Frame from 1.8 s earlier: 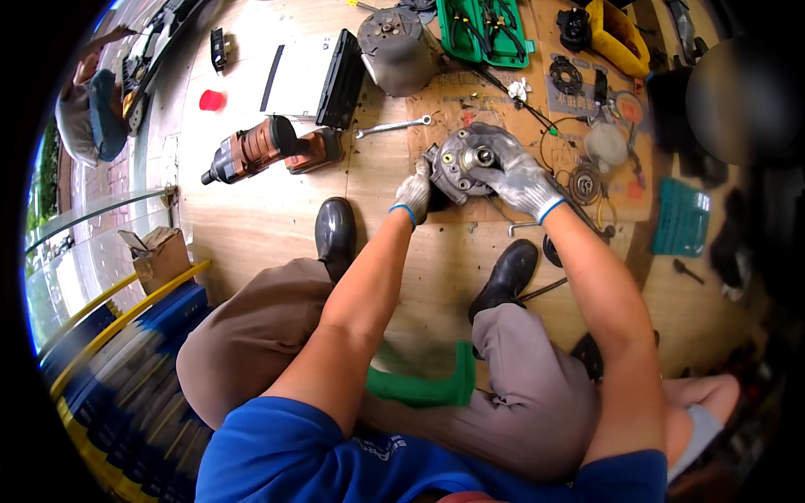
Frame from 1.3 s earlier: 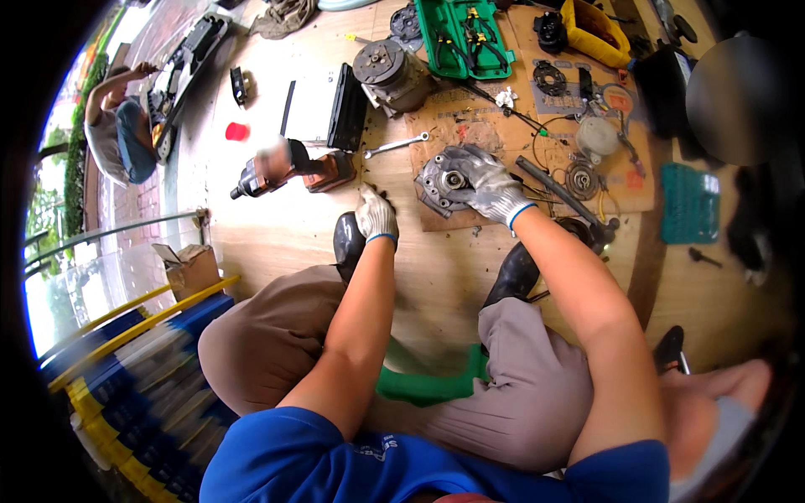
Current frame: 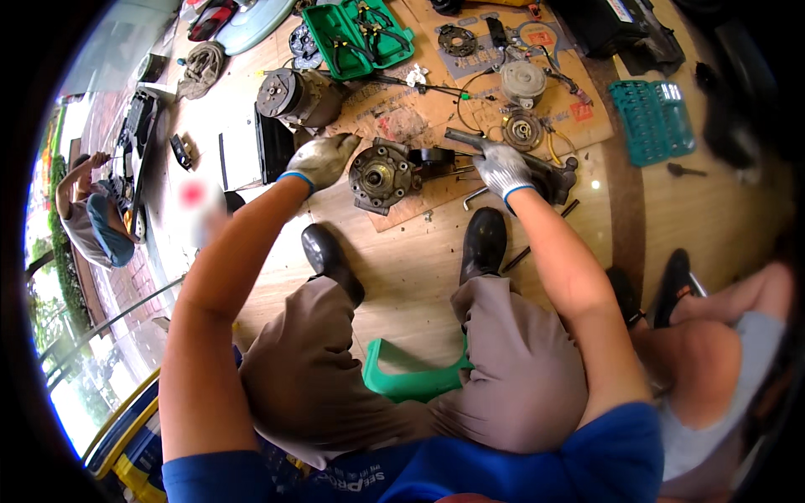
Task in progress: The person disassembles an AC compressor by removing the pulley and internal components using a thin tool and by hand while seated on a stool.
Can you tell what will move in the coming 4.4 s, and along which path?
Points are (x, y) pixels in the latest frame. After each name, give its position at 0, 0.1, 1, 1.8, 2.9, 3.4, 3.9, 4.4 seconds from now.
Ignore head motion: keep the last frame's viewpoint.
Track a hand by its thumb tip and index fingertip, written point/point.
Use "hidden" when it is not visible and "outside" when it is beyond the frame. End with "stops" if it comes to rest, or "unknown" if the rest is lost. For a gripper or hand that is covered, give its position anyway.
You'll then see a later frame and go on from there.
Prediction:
black ring-shaped clutch coil: (434, 161) (434, 161) (448, 199) (437, 168) stops
long thin dark bolt: hidden hidden hidden hidden (446, 127) (381, 134) (370, 150) hidden
left hand: (356, 139)/(344, 143) (351, 131)/(343, 128) (374, 164)/(379, 147) (375, 166)/(382, 145) (375, 165)/(374, 146) unknown
right hand: (475, 157)/(483, 150) (468, 162)/(470, 141) (446, 195)/(448, 190) (438, 141)/(441, 142) (452, 101)/(448, 94) (398, 108)/(382, 101) (385, 154)/(370, 146) (396, 149)/(389, 139)

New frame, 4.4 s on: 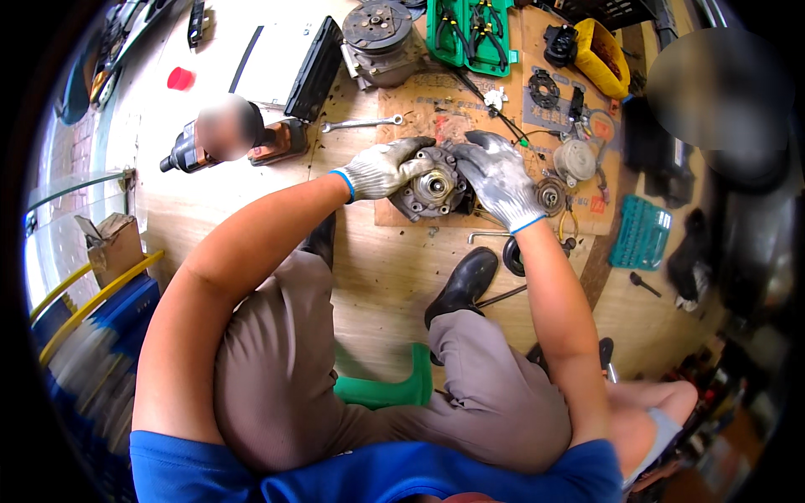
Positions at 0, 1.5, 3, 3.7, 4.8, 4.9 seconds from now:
silver L-shaped thin wrench: (488, 234) (479, 224) (463, 169) hidden hidden hidden
left hand: (430, 163)/(429, 143) (424, 159)/(425, 140) (433, 164)/(436, 139) (452, 164)/(459, 150) (452, 164)/(420, 111) (444, 165)/(412, 114)
right hand: (462, 162)/(456, 147) (475, 227)/(479, 226) (450, 162)/(451, 151) (460, 172)/(458, 160) (489, 151)/(473, 136) (471, 160)/(461, 146)

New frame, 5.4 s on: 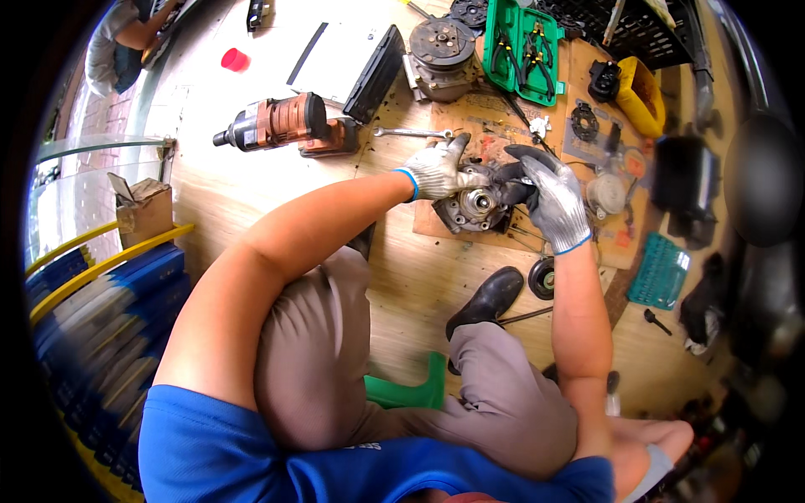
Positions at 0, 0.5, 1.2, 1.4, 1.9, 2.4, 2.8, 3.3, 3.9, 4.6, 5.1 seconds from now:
silver L-shaped thin wrench: (516, 181) (509, 179) (500, 176) (497, 176) (512, 179) (509, 179) (507, 180) (505, 181) hidden hidden hidden
left hand: (486, 184)/(462, 134) (484, 184)/(463, 136) (475, 185)/(467, 144) (456, 177)/(466, 161) (476, 184)/(465, 140) (480, 183)/(464, 143) (485, 182)/(465, 142) (486, 182)/(467, 143) (488, 179)/(484, 163) stops
right hand: (524, 161)/(508, 154) (516, 151)/(510, 146) (519, 153)/(508, 148) (510, 173)/(499, 162) (521, 161)/(506, 154) (517, 159)/(511, 152) (512, 181)/(508, 170) (518, 181)/(509, 163) (508, 174)/(504, 160) (520, 177)/(506, 163) (500, 190)/(498, 184)

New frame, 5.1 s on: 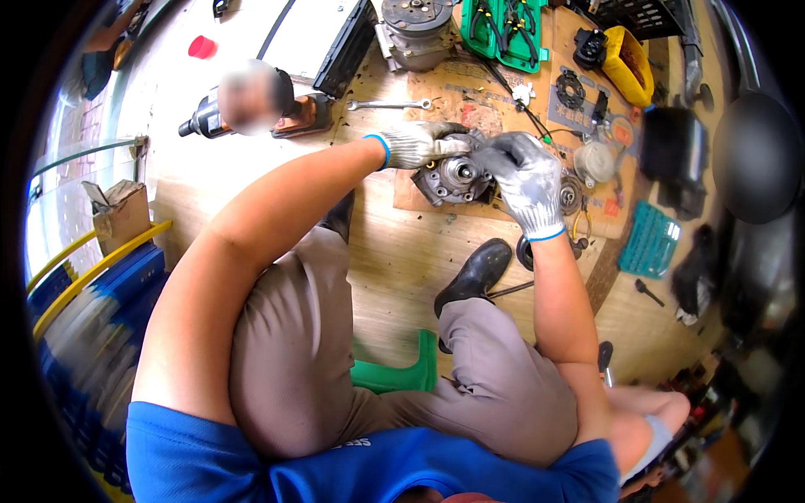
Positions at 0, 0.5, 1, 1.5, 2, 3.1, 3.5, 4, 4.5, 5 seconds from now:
silver L-shaped thin wrench: hidden hidden hidden hidden (498, 147) (487, 151) (539, 148) (504, 150) (538, 158) (522, 137)
right hand: (483, 159)/(480, 153) (505, 150)/(491, 130) (493, 141)/(485, 133) (504, 161)/(490, 143) (509, 124)/(493, 116) (488, 151)/(491, 142) (522, 141)/(522, 129) (504, 144)/(506, 130) (560, 158)/(558, 150) (511, 139)/(512, 128)

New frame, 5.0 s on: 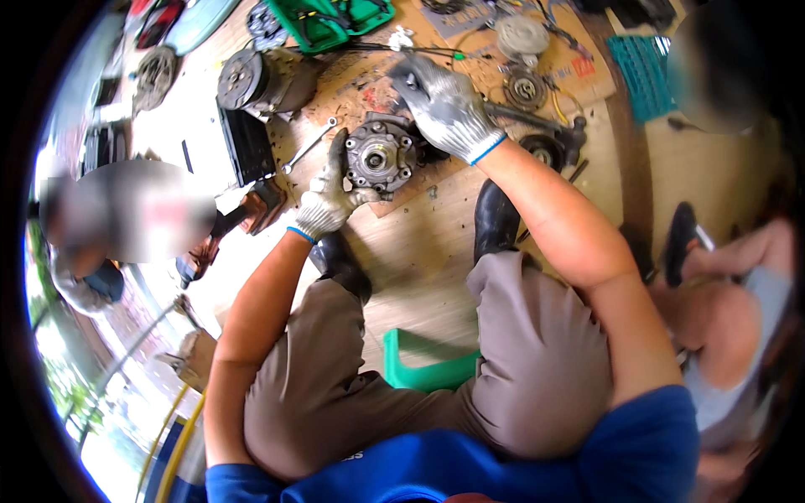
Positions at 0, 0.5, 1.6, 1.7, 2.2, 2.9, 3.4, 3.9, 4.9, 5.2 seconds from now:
silver L-shaped thin wrench: (409, 83) (402, 91) (389, 125) (394, 122) (389, 123) (382, 123) (386, 123) (387, 116) (386, 118) (399, 112)
left hand: (384, 200)/(343, 128) (381, 205)/(340, 130) (381, 197)/(346, 149) (383, 197)/(349, 148) (382, 188)/(348, 151) (384, 185)/(354, 148) (384, 187)/(353, 149) (382, 190)/(352, 148) (375, 186)/(347, 153) (331, 179)/(317, 163)
right hand: (399, 94)/(394, 84) (389, 104)/(398, 95) (383, 129)/(366, 118) (388, 130)/(372, 115) (374, 135)/(368, 125) (390, 108)/(375, 105) (393, 107)/(374, 117) (371, 86)/(365, 79) (374, 126)/(369, 117) (385, 80)/(380, 87)

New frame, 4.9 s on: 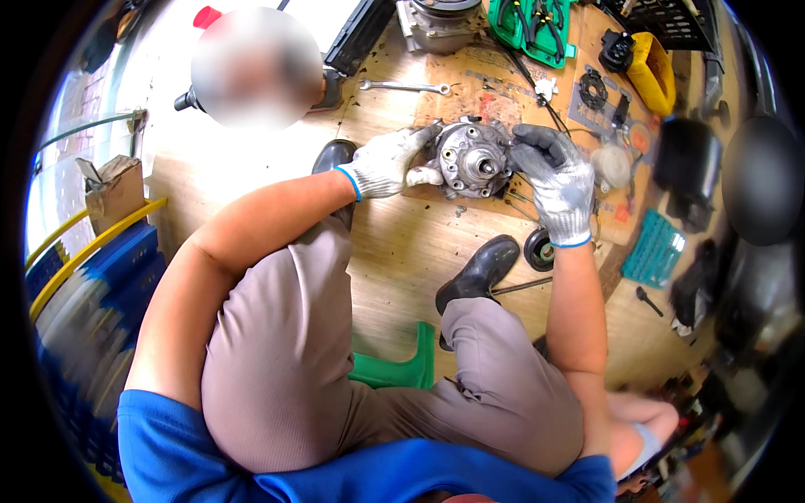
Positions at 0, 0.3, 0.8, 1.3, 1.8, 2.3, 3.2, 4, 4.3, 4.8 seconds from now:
grey metal compressor body with open shaft nose: (474, 158) (470, 158) (470, 158) (470, 158) (470, 158) (470, 158) (470, 158) (482, 160) (461, 139) (465, 116)
left hand: (441, 175)/(435, 125) (402, 131)/(397, 106) (409, 150)/(407, 138) (409, 158)/(410, 143) (410, 171)/(411, 144) (408, 173)/(409, 149) (407, 171)/(406, 148) (458, 208)/(495, 137) (476, 167)/(487, 113) (499, 103)/(494, 79)
right hand: (519, 148)/(517, 136) (555, 127)/(535, 120) (561, 151)/(552, 143) (564, 163)/(547, 138) (555, 132)/(538, 133) (557, 150)/(547, 123) (560, 141)/(551, 119) (521, 151)/(517, 131) (522, 114)/(516, 105) (534, 66)/(529, 65)

